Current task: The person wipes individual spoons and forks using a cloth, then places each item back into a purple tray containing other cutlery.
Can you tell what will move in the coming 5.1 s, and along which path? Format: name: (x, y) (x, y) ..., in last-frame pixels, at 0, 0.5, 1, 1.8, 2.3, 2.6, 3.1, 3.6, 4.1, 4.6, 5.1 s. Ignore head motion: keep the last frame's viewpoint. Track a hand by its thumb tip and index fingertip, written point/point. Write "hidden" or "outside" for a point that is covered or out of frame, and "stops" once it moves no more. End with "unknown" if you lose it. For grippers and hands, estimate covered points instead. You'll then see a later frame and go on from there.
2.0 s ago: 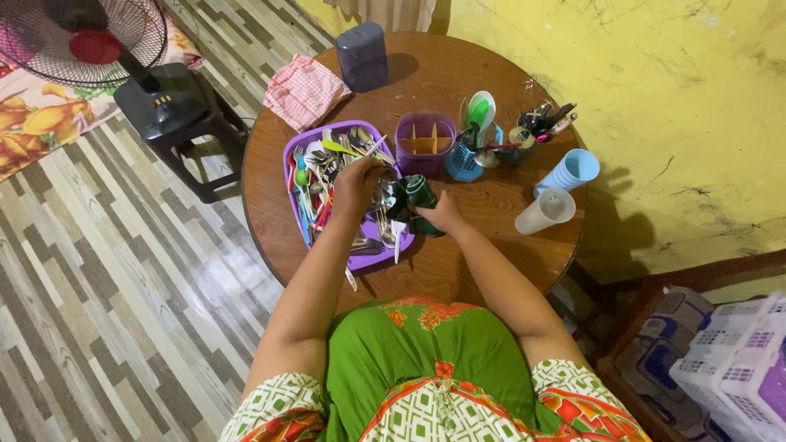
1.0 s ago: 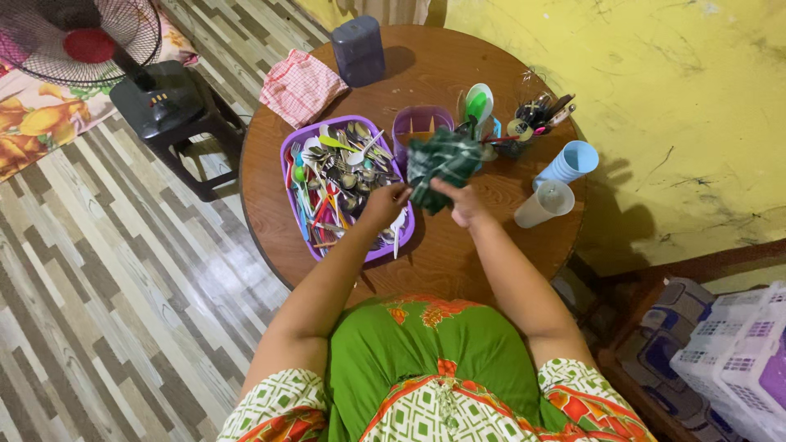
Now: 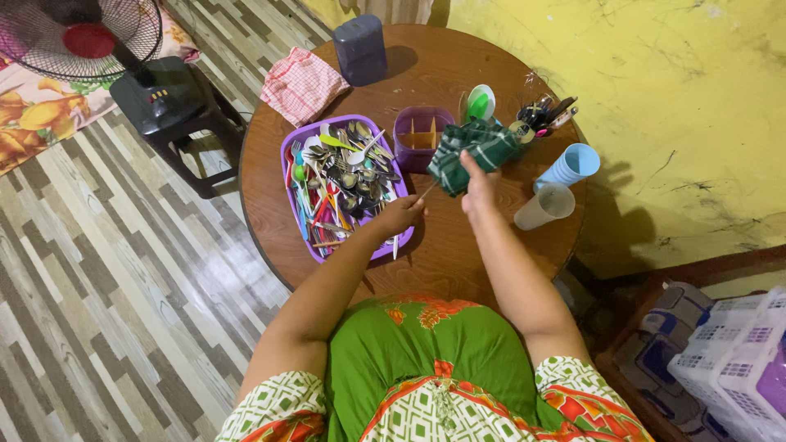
green checked cloth: (473, 152) (432, 187) (421, 204) (430, 211) (430, 211) (430, 211) (430, 211) (430, 211) (430, 211) (427, 220) (397, 197)
small metal spoon: (426, 193) (406, 180) (399, 178) (407, 142) (407, 114) hidden hidden hidden hidden hidden hidden
metal ladle: hidden hidden hidden hidden hidden hidden hidden hidden (388, 189) (357, 199) (371, 215)
left hand: (423, 202)/(424, 214) (406, 188)/(400, 173) (389, 168)/(390, 162) (388, 160)/(393, 144) (347, 165)/(347, 152) (338, 178)/(339, 164) (323, 200)/(328, 187) (336, 217)/(340, 204) (367, 206)/(369, 210) (351, 219)/(350, 223) (356, 223)/(353, 223)
right hand: (464, 153)/(473, 144) (426, 196)/(432, 188) (420, 213)/(430, 205) (423, 140)/(425, 137) (408, 112)/(412, 109) (404, 130)/(408, 123) (373, 204)/(360, 204) (369, 219)/(368, 216) (405, 163)/(402, 166) (412, 236)/(411, 202) (407, 183)/(404, 167)

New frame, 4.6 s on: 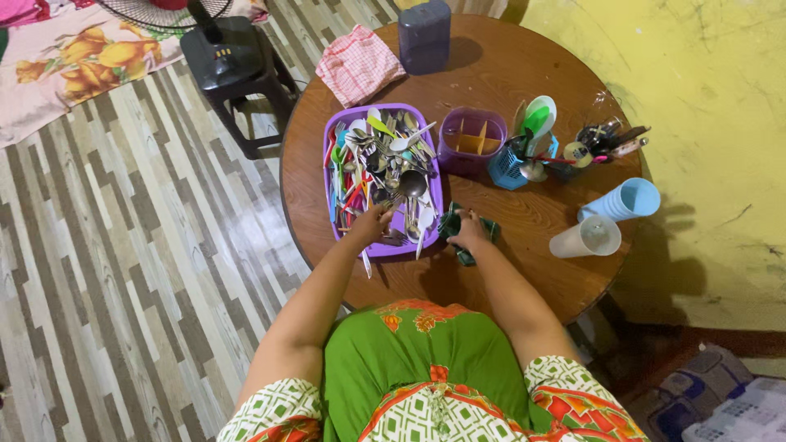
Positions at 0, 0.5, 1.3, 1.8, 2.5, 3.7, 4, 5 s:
green checked cloth: (467, 232) (442, 204) (463, 220) (496, 200) (502, 183) (481, 198) (481, 212) (501, 215)
metal ladle: (402, 196) (412, 217) (445, 216) (467, 210) (473, 200) (482, 184) (468, 186) (437, 186)
left hand: (392, 215)/(389, 219) (396, 221)/(393, 220) (436, 218)/(427, 222) (456, 217)/(455, 227) (464, 216)/(466, 225) (466, 223)/(461, 230) (457, 211)/(450, 176) (389, 163)/(392, 155)
right hand: (448, 244)/(455, 210) (456, 192)/(456, 175) (456, 229)/(461, 203) (486, 193)/(497, 174) (502, 168)/(517, 159) (490, 175)/(488, 169) (472, 196)/(476, 186) (482, 210)/(489, 199)

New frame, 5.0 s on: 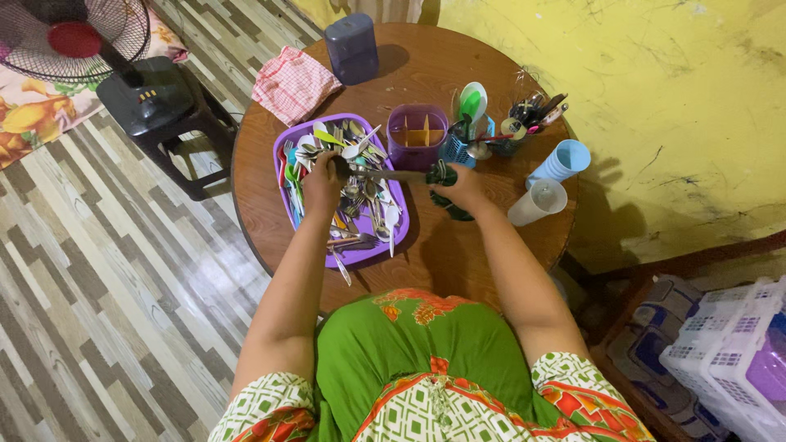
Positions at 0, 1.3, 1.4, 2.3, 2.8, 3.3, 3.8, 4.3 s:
green checked cloth: (446, 188) (435, 167) (415, 172) (431, 196) (424, 195) (419, 202) (418, 210) (418, 210)
metal ladle: (383, 174) (374, 176) (387, 189) (409, 191) (408, 188) (401, 173) (432, 172) (507, 110)
left hand: (332, 161)/(334, 154) (371, 185)/(367, 186) (375, 196)/(377, 193) (390, 216)/(397, 206) (407, 201)/(397, 191) (383, 161)/(388, 141) (430, 165)/(436, 144) (436, 161)/(444, 126)
right hand: (430, 190)/(434, 178) (432, 165)/(438, 150) (423, 167)/(430, 149) (423, 187)/(424, 177) (420, 178)/(422, 168) (407, 199)/(412, 178) (435, 170)/(429, 153) (523, 116)/(525, 90)

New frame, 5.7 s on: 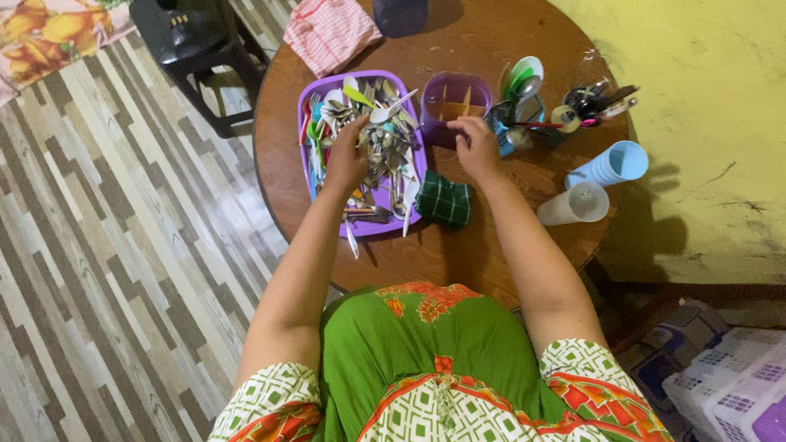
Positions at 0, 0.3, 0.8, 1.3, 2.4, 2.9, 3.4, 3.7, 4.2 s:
green checked cloth: (443, 200) (443, 200) (443, 200) (443, 200) (449, 199) (454, 194) (461, 187) (436, 202) (452, 206)
orange plastic basting brush: hidden hidden hidden hidden (371, 175) (444, 180) (418, 162) (448, 171) (442, 179)
left hand: (363, 147)/(366, 116) (332, 171)/(334, 145) (334, 197)/(339, 183) (342, 191)/(349, 186) (357, 178)/(358, 180) (434, 193)/(429, 195) (418, 179)/(425, 182) (431, 184)/(435, 180) (450, 174)/(441, 174)
right hand: (460, 135)/(453, 122) (428, 164)/(416, 154) (407, 187)/(399, 178) (411, 195)/(405, 186) (453, 197)/(462, 191) (461, 188)/(451, 184) (489, 173)/(462, 177) (437, 190)/(434, 185) (435, 199)/(444, 178)

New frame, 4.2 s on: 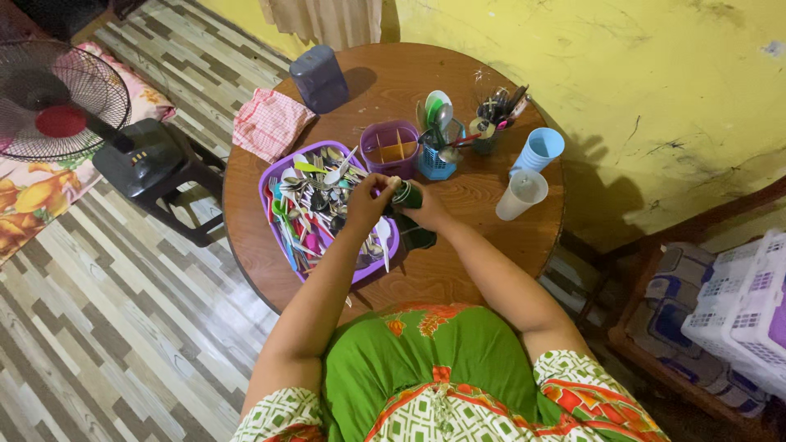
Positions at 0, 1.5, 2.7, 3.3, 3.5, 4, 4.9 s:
green checked cloth: (411, 211) (404, 215) (413, 227) stops
orange plastic basting brush: (393, 190) (387, 189) (415, 173) (464, 113) (460, 117) (460, 116) hidden
left hand: (397, 183)/(391, 187) (382, 183)/(381, 184) (382, 179)/(385, 175) (418, 180)/(417, 166) (432, 182)/(427, 169) (428, 166)/(418, 144) (330, 189)/(322, 168)
right hand: (395, 211)/(396, 191) (390, 208)/(388, 192) (435, 172)/(435, 164) (485, 110)/(486, 105) (474, 114)/(473, 109) (462, 112)/(464, 112) (384, 154)/(378, 150)

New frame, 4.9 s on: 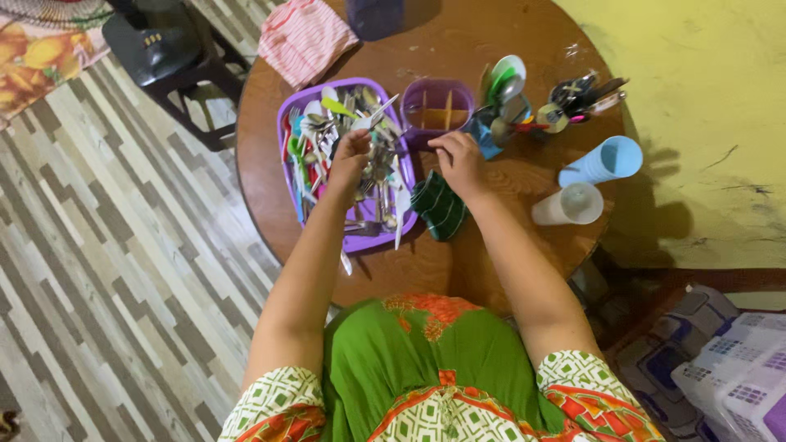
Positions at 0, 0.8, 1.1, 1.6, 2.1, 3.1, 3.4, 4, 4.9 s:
green checked cloth: (438, 205) (438, 205) (438, 205) (438, 205) (432, 212) (396, 191) (413, 203) (447, 176) (440, 197)
red plastic spoon: (314, 184) (327, 190) (327, 183) (349, 172) (359, 165) stops
slim white spatula: hidden hidden hidden hidden hidden (357, 171) (391, 170) (380, 154) (403, 160)
left hand: (368, 160)/(365, 134) (314, 224)/(317, 205) (306, 226)/(309, 208) (311, 227)/(317, 214) (334, 220)/(334, 215) (349, 158)/(360, 168) (389, 159)/(401, 170) (377, 144)/(390, 151) (400, 172)/(417, 179)
right hand: (440, 149)/(434, 143) (341, 209)/(351, 210) (343, 203)/(348, 208) (364, 203)/(366, 205) (388, 206)/(392, 189) (398, 198)/(407, 178) (401, 215)/(414, 184) (452, 182)/(447, 171) (449, 185)/(449, 174)

